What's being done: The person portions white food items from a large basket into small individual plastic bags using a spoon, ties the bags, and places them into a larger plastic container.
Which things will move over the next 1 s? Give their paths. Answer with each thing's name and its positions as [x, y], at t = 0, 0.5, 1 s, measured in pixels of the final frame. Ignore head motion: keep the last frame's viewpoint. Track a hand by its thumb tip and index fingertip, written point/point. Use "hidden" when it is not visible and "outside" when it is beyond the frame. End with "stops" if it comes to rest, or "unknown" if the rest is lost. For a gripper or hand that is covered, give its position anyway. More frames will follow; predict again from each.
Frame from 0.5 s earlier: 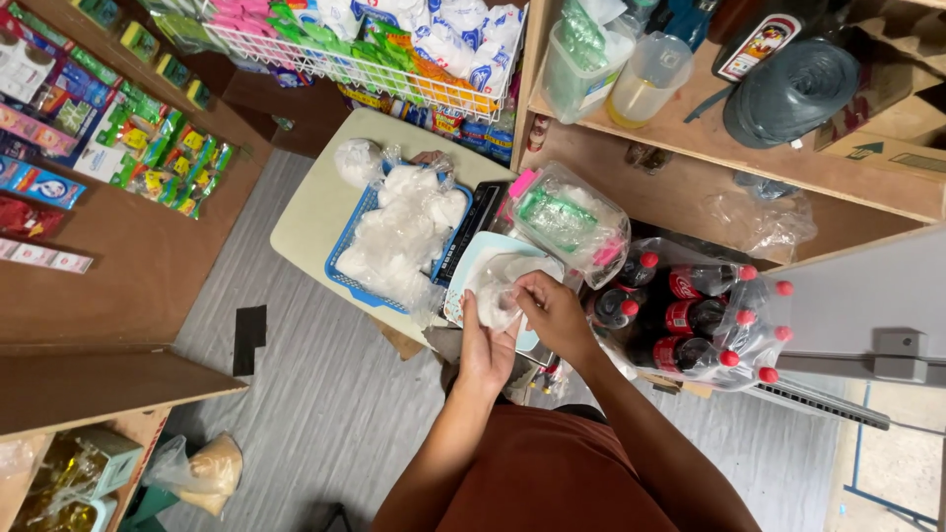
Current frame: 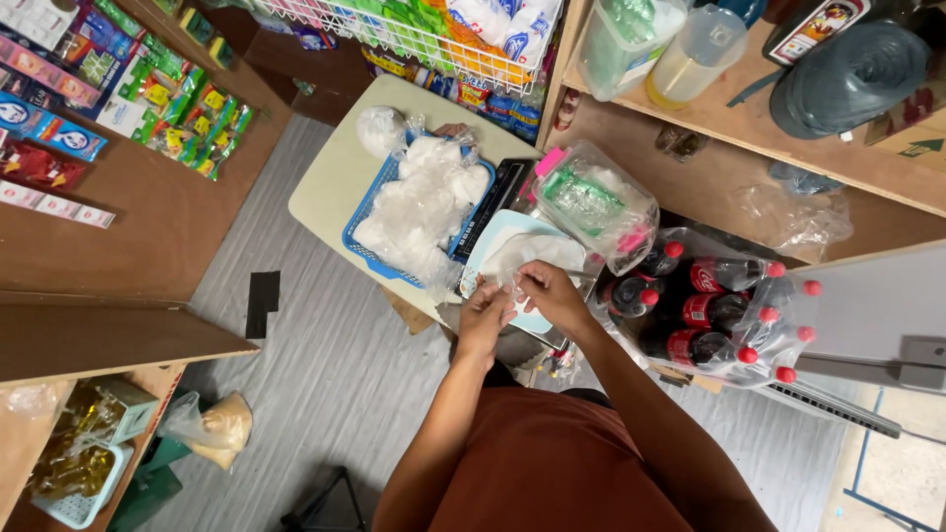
left hand: [497, 288]/[501, 285] [494, 278]/[488, 278] [490, 269]/[484, 273]
right hand: [517, 278]/[514, 279] [545, 291]/[544, 296] [579, 273]/[575, 277]

